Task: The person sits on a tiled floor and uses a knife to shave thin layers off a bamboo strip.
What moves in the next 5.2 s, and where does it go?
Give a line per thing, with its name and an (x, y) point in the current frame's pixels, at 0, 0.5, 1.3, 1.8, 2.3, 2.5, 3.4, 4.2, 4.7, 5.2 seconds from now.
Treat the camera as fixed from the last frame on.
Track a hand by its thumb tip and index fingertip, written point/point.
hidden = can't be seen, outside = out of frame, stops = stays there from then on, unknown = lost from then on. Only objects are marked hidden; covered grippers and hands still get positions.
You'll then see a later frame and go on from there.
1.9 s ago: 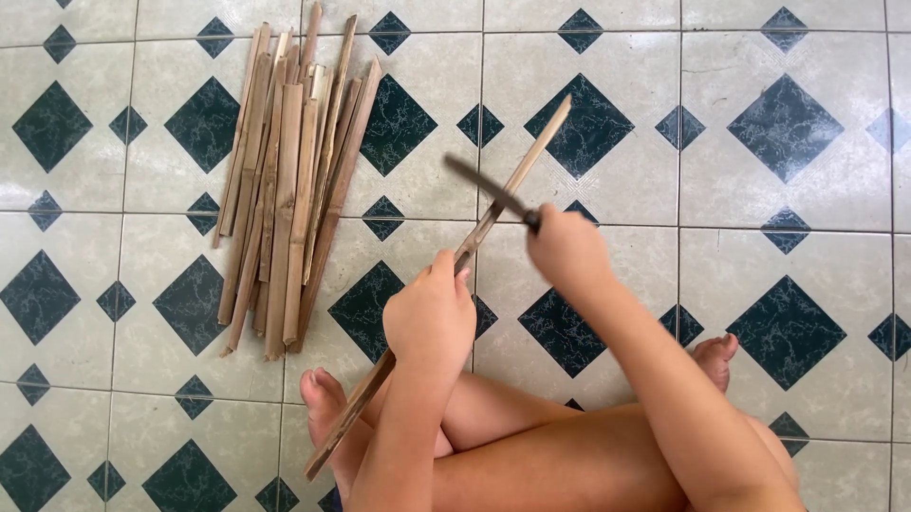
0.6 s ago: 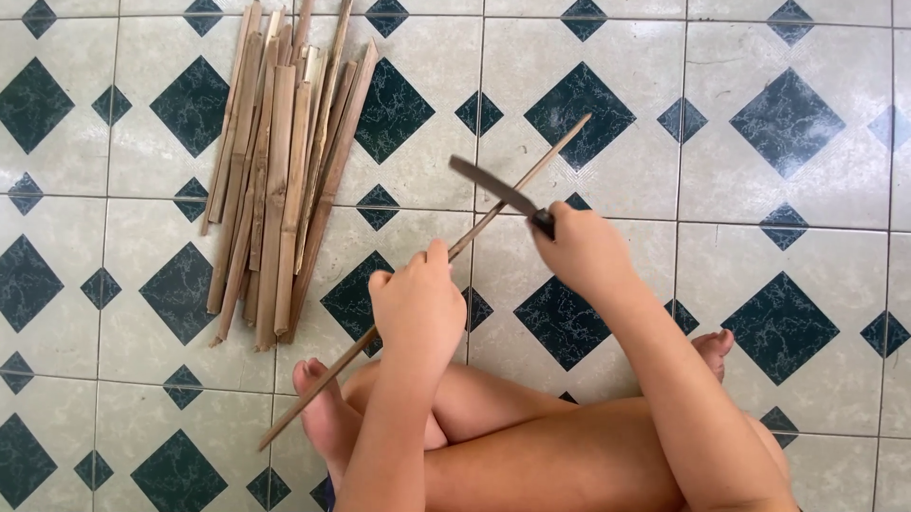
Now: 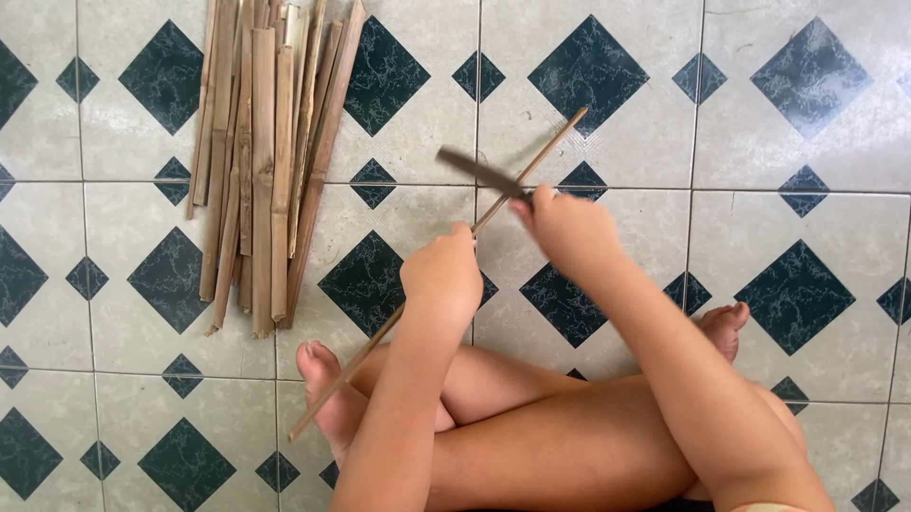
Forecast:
dark-bladed knife: (494, 179) (525, 153) (488, 202) (530, 153) (476, 218) (479, 201) (484, 189) (486, 187) (489, 187) (512, 155)
split bamboo strip: (474, 229) (475, 241) (461, 250) (461, 256) (455, 251) stops
left hand: (468, 240)/(460, 252) (473, 245)/(466, 264) (457, 259)/(446, 281) (458, 264)/(446, 282) (450, 259)/(441, 288) (447, 252)/(439, 278) (445, 247)/(437, 274) (443, 251)/(437, 278) (450, 250)/(442, 279) (449, 252)/(445, 278)
right hand: (519, 204)/(549, 215) (541, 173)/(563, 202) (514, 215)/(538, 235) (552, 174)/(570, 200) (503, 228)/(527, 249) (502, 218)/(531, 232) (509, 202)/(534, 219) (509, 207)/(536, 221) (513, 203)/(538, 214) (532, 182)/(558, 200)

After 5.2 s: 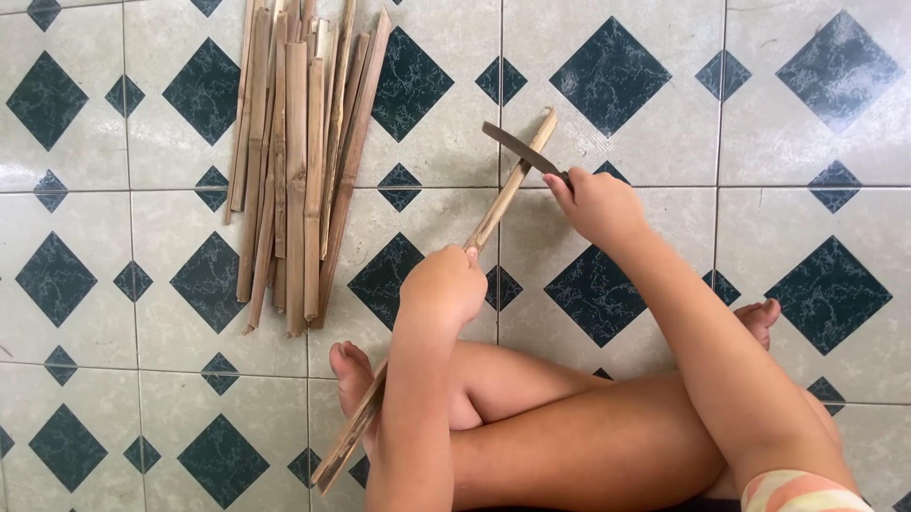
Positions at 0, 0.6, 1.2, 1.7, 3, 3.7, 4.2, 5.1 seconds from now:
dark-bladed knife: (530, 155) (511, 171) (515, 182) (544, 156) (536, 159) (541, 152) (543, 156) (478, 224)
right hand: (549, 181)/(576, 200) (533, 189)/(556, 208) (538, 196)/(554, 213) (565, 176)/(584, 201) (555, 180)/(575, 200) (560, 173)/(576, 193) (561, 175)/(580, 199) (506, 236)/(531, 247)

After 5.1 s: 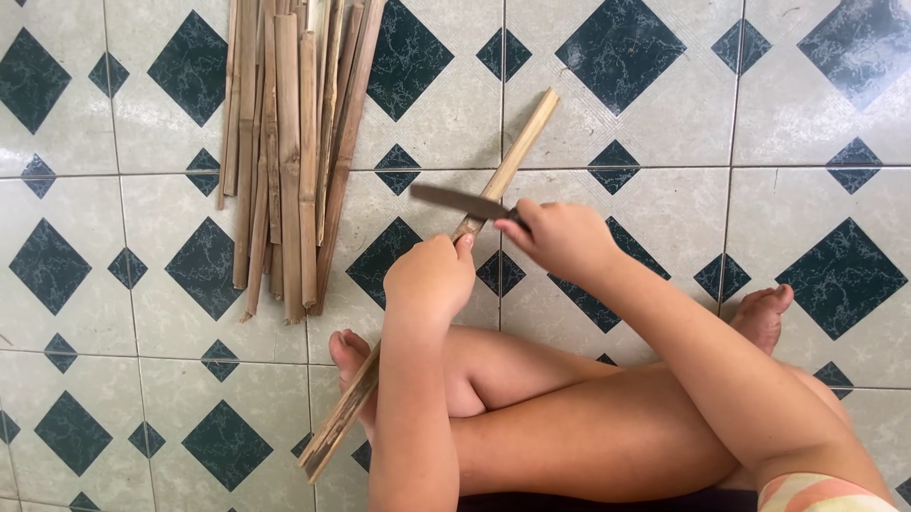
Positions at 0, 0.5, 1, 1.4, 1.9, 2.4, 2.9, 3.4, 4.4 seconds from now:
dark-bladed knife: (475, 206) (475, 198) (498, 160) (481, 180) (478, 184) (467, 208) (481, 184) (484, 179) (525, 147)
left hand: (466, 237)/(450, 266) (464, 240)/(451, 269) (463, 241)/(449, 271) (463, 229)/(451, 260) (462, 236)/(448, 266) (457, 234)/(446, 266) (453, 229)/(443, 259) (450, 229)/(441, 261) (448, 239)/(432, 271)
right hand: (505, 220)/(532, 231) (503, 216)/(530, 230) (521, 184)/(550, 205) (506, 198)/(534, 212) (506, 203)/(531, 222) (498, 227)/(524, 227) (505, 211)/(535, 220) (511, 198)/(542, 202) (560, 194)/(566, 200)

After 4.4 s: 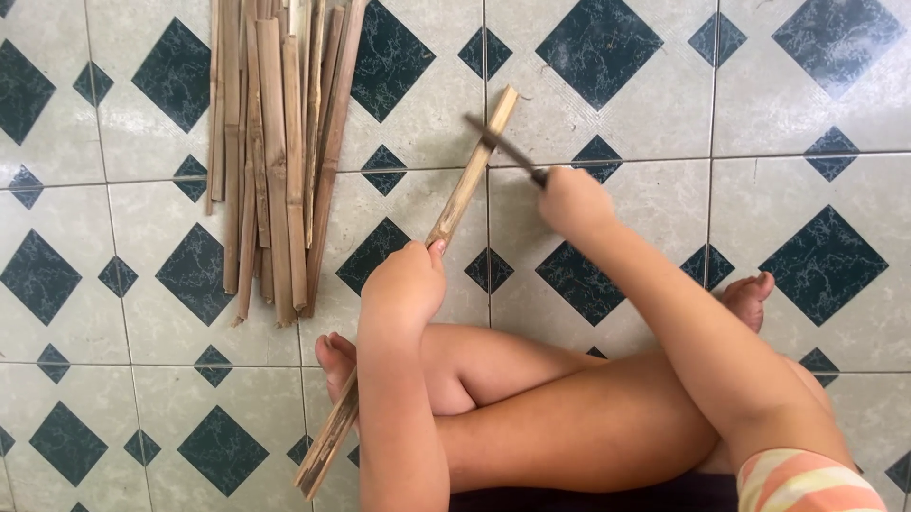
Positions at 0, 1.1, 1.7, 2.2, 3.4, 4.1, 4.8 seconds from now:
dark-bladed knife: (511, 151) (484, 186) (507, 171) (487, 177) (487, 180) (506, 156) (472, 198)
split bamboo strip: (438, 238) (436, 248) (435, 254) (434, 258) (434, 265) (438, 268) (441, 261)
left hand: (435, 241)/(422, 273) (437, 266)/(425, 281) (440, 268)/(424, 287) (441, 272)/(415, 284) (445, 285)/(426, 299) (441, 298)/(428, 302) (439, 287)/(430, 292)
right hand: (547, 195)/(553, 201) (532, 226)/(533, 225) (549, 211)/(549, 211) (505, 186)/(538, 210) (518, 178)/(537, 211) (532, 165)/(555, 202) (503, 192)/(525, 225)

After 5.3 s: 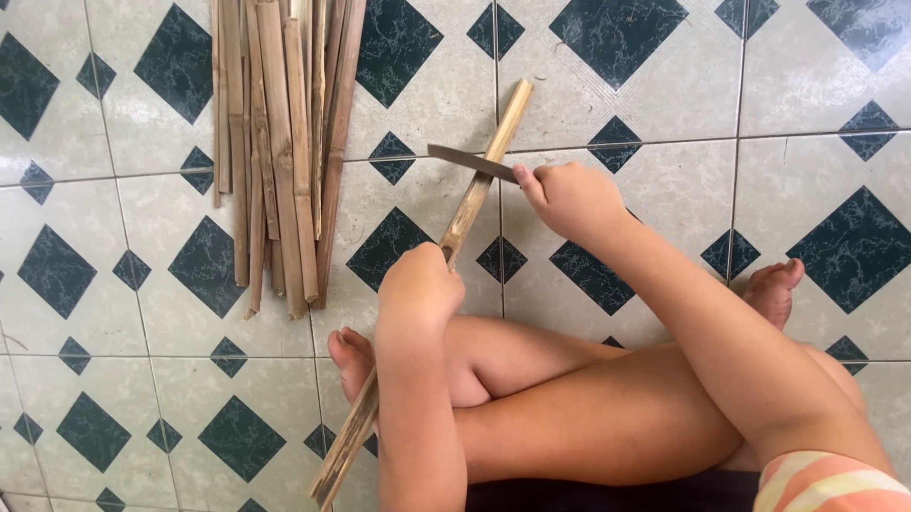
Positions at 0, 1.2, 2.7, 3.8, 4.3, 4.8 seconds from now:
dark-bladed knife: (485, 166) (490, 159) (504, 150) (505, 149) (509, 147) (495, 173)
right hand: (520, 169)/(542, 198) (522, 167)/(543, 198) (535, 155)/(555, 194) (537, 151)/(558, 190) (544, 145)/(562, 178) (532, 173)/(550, 206)

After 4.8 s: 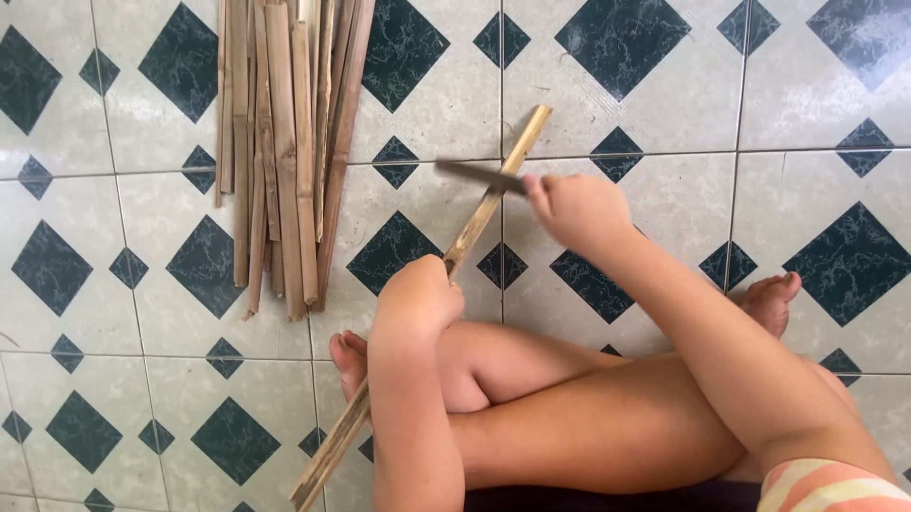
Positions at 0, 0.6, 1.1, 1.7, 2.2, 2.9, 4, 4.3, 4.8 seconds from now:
dark-bladed knife: (494, 178) (498, 173) (524, 151) (534, 143) (489, 197) (456, 233) (452, 221) (443, 233) (449, 225)
split bamboo strip: (453, 259) (448, 266) (439, 271) (432, 272) (428, 270) (436, 262) (448, 252) (452, 253) (457, 245)
left hand: (450, 290)/(438, 293) (445, 295)/(434, 301) (443, 291)/(429, 298) (435, 291)/(421, 295) (434, 291)/(418, 289) (439, 280)/(419, 280) (452, 262)/(438, 273) (451, 261)/(444, 276) (456, 263)/(449, 268)
right hand: (531, 178)/(549, 211) (532, 176)/(554, 201) (563, 154)/(580, 178) (566, 146)/(591, 176) (526, 198)/(548, 217) (494, 228)/(512, 264) (492, 217)/(513, 238) (487, 231)/(508, 252) (491, 222)/(513, 245)

